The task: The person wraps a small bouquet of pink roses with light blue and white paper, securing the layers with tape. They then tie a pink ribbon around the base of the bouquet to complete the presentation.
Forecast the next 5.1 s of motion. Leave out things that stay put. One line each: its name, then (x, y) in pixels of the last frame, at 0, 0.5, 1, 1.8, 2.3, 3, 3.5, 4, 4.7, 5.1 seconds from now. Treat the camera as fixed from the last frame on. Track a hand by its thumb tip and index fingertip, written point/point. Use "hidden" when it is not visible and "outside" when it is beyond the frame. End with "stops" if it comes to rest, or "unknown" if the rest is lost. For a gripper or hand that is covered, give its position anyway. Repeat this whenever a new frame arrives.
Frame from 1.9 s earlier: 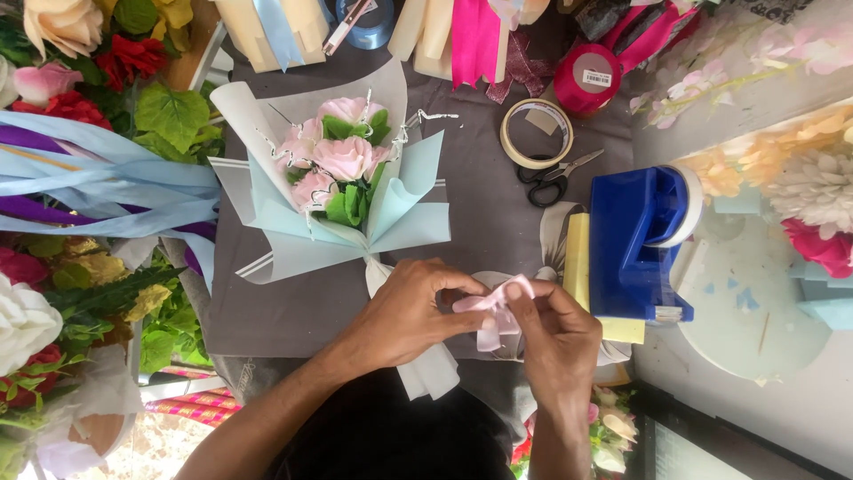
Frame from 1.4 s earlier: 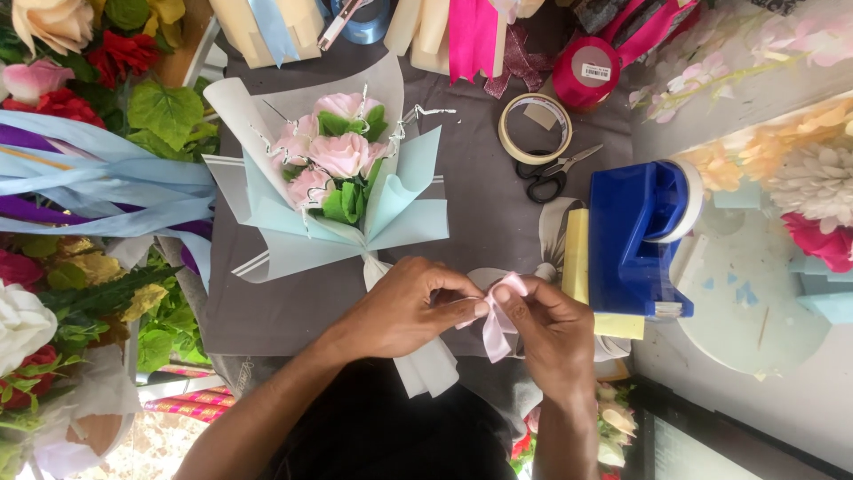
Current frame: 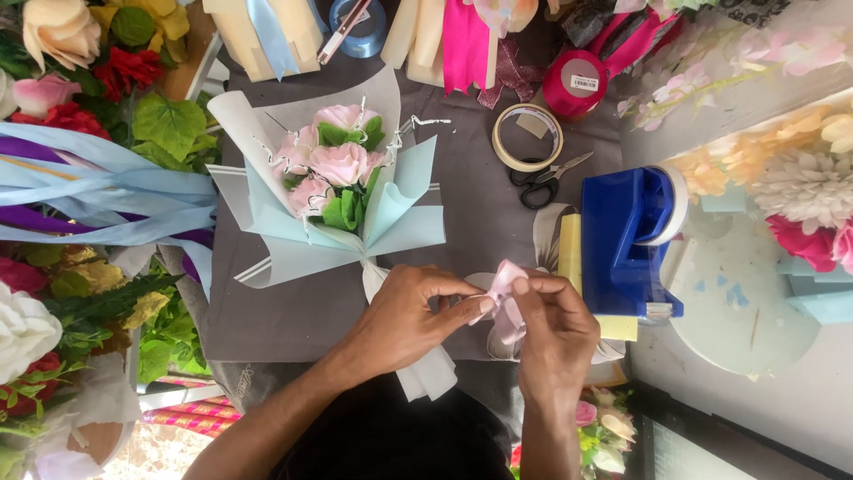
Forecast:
pink satin ribbon bow: (501, 296) (506, 291) (503, 294) (501, 294) (494, 298) (487, 292) (484, 289) (481, 280) (476, 277) (475, 277)
left hand: (492, 305)/(492, 306) (507, 288)/(500, 286) (503, 288)/(503, 284) (503, 291)/(500, 275) (483, 325)/(483, 293) (465, 312)/(465, 314) (460, 307)/(463, 311) (456, 286)/(445, 288) (484, 332)/(478, 329) (574, 345)/(586, 294)
right hand: (520, 283)/(523, 285) (510, 298)/(514, 294) (511, 297)/(507, 291) (518, 292)/(515, 304) (529, 279)/(525, 285) (517, 267)/(512, 278) (508, 284)/(505, 281) (494, 298)/(496, 282) (516, 299)/(511, 285) (710, 308)/(721, 299)

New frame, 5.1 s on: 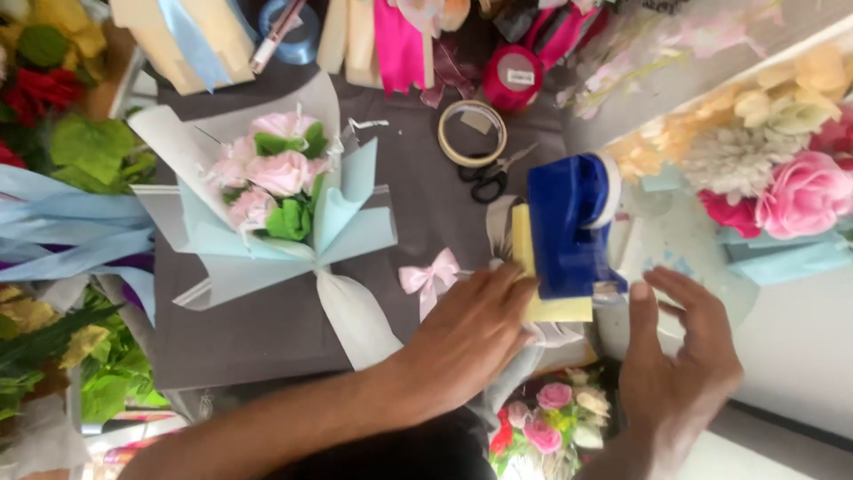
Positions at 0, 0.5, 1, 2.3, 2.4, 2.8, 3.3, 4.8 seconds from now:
piece of clear tape: hidden (607, 258) (625, 294) (605, 300) (603, 301) (608, 320) (462, 318) (435, 270)
left hand: (527, 334)/(534, 283) (559, 292)/(573, 271) (561, 289)/(562, 279) (561, 293)/(566, 291) (561, 297)/(572, 292) (573, 306)/(575, 281) (468, 310)/(465, 319) (411, 271)/(419, 265)
right hand: (645, 285)/(653, 275) (604, 265)/(602, 271) (635, 305)/(635, 325) (603, 312)/(606, 328) (599, 309)/(599, 324) (619, 335)/(612, 333) (465, 331)/(462, 329) (442, 276)/(440, 275)

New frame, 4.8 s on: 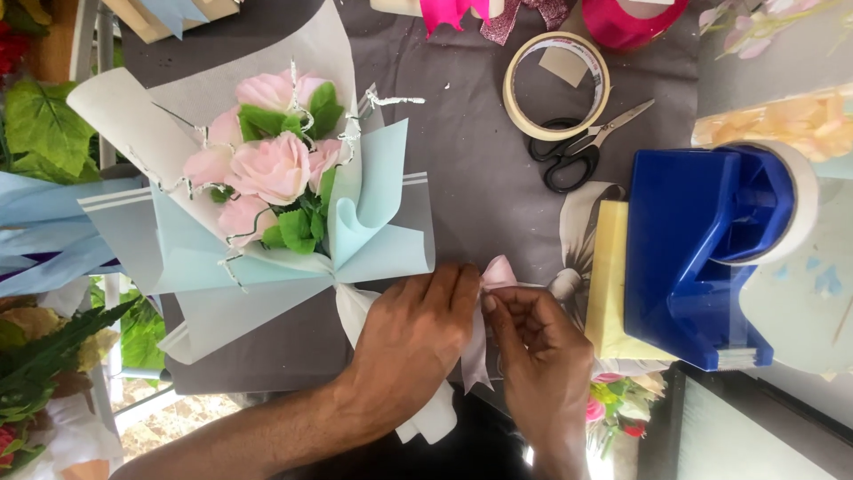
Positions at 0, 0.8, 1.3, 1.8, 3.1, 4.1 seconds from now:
pink satin ribbon bow: (488, 283) (489, 281) (496, 284) (481, 339) (317, 372) (328, 308)
left hand: (451, 291)/(463, 285) (447, 287)/(458, 286) (483, 321)/(479, 300) (470, 392)/(447, 305) (254, 426)/(260, 453) (291, 328)/(299, 350)
right hand: (491, 303)/(489, 299) (484, 291)/(483, 294) (492, 307)/(494, 301) (497, 364)/(498, 359) (384, 414)/(396, 403) (327, 317)/(349, 285)

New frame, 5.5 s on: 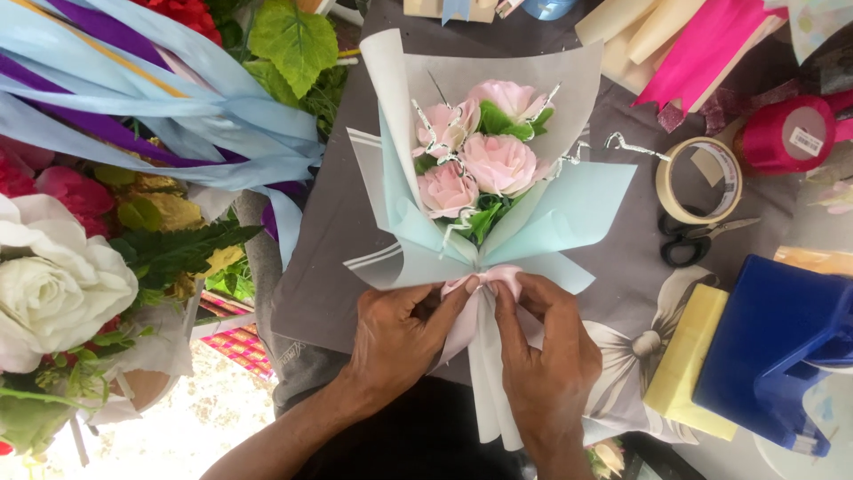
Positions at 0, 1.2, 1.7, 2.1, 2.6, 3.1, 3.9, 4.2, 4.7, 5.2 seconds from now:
pink satin ribbon bow: (482, 283) (476, 283) (478, 285) (480, 284) (479, 284) (478, 283) (478, 285) (480, 287) (484, 296) (481, 302)
left hand: (471, 287)/(453, 315) (469, 285)/(446, 316) (472, 284)/(434, 324) (474, 285)/(440, 323) (474, 285)/(441, 321) (468, 286)/(448, 316) (471, 288)/(459, 301) (472, 286)/(443, 319) (474, 301)/(453, 330) (461, 363)/(461, 328)
right hand: (499, 288)/(524, 279) (486, 288)/(475, 261) (519, 317)/(490, 292) (503, 320)/(482, 298) (488, 331)/(483, 307) (451, 335)/(476, 271) (465, 333)/(486, 276) (465, 360)/(479, 321) (465, 385)/(533, 342) (469, 370)/(498, 381)

